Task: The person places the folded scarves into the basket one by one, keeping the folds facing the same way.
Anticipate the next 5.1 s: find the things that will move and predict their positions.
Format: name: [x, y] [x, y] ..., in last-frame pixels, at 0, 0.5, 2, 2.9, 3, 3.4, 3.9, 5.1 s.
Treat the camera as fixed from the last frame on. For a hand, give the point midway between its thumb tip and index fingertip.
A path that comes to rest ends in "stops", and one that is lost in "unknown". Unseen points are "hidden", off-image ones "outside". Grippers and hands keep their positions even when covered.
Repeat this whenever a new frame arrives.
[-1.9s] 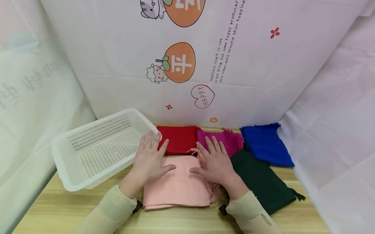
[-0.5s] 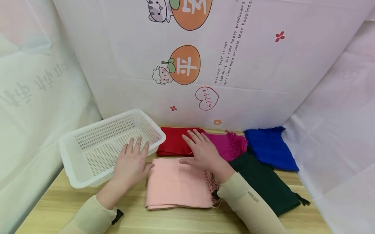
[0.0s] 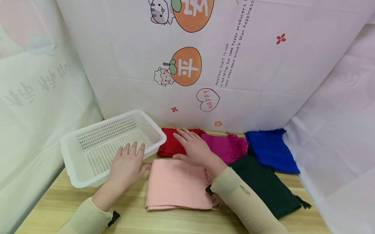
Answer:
left hand: [150, 155] [146, 157] [142, 156] [141, 157] [141, 157] [139, 158] [138, 158] [136, 158]

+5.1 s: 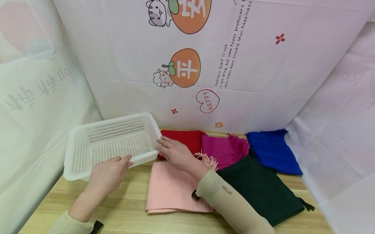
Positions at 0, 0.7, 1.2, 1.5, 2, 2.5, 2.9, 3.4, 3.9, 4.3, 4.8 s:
white plastic basket: [113, 146] [114, 145] [114, 144] [115, 143] [116, 141] [117, 140] stops
left hand: [135, 160] [134, 160] [132, 159] [131, 159] [130, 159] [128, 158] [128, 158] [127, 157] [125, 157] [123, 157] [121, 159]
right hand: [161, 151] [161, 152] [159, 153] [158, 154] [157, 155] [156, 156] [156, 156] [155, 157] [153, 157] [151, 158] [150, 159]

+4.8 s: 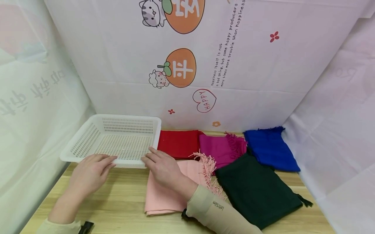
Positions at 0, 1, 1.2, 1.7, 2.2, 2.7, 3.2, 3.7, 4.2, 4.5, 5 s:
left hand: [119, 161] [118, 163] [118, 163] [120, 164] [130, 160] [136, 159] [147, 160] [158, 159] [164, 162] [169, 164] [176, 171]
right hand: [148, 161] [147, 162] [147, 162] [147, 163] [150, 163] [159, 160] [166, 159] [175, 159] [182, 160] [186, 162] [192, 164]

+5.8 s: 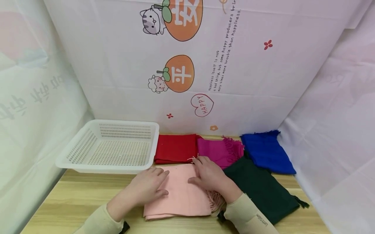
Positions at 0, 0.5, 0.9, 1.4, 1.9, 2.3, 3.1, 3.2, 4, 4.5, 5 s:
left hand: [172, 182] [168, 185] [162, 187] [160, 183] [159, 180] [159, 180] [160, 189] [160, 189] [162, 184] [165, 183] [167, 177]
right hand: [194, 170] [194, 173] [194, 175] [193, 176] [192, 178] [194, 183] [192, 183] [192, 183] [193, 181] [194, 179] [193, 176]

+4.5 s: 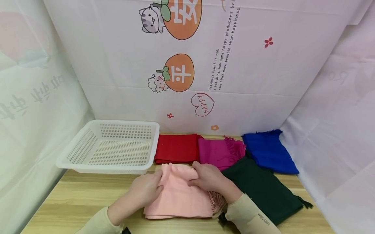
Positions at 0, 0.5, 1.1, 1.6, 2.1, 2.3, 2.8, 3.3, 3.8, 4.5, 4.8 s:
folded light pink scarf: [179, 191] [179, 188] [176, 185] [175, 183] [174, 180] [174, 178] [175, 175] [174, 172] [171, 168] [161, 161] [157, 158]
left hand: [165, 183] [167, 177] [164, 171] [162, 169] [160, 167] [159, 166] [157, 162] [155, 159] [152, 156] [141, 149] [138, 146]
right hand: [194, 179] [194, 176] [195, 179] [199, 183] [197, 176] [197, 174] [196, 166] [196, 161] [194, 155] [184, 149] [180, 146]

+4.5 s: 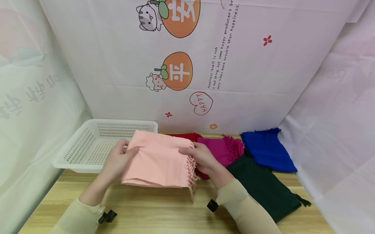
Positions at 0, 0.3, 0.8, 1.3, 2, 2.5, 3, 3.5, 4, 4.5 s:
folded light pink scarf: [159, 161] [155, 157] [149, 154] [141, 151] [132, 149] [128, 148] [124, 147] [121, 147] [118, 147] [115, 148]
left hand: [140, 148] [136, 145] [130, 141] [124, 138] [116, 137] [112, 137] [110, 137] [107, 137] [105, 139] [102, 138]
right hand: [183, 148] [179, 145] [172, 141] [167, 140] [161, 135] [156, 133] [153, 132] [150, 131] [144, 133] [141, 134]

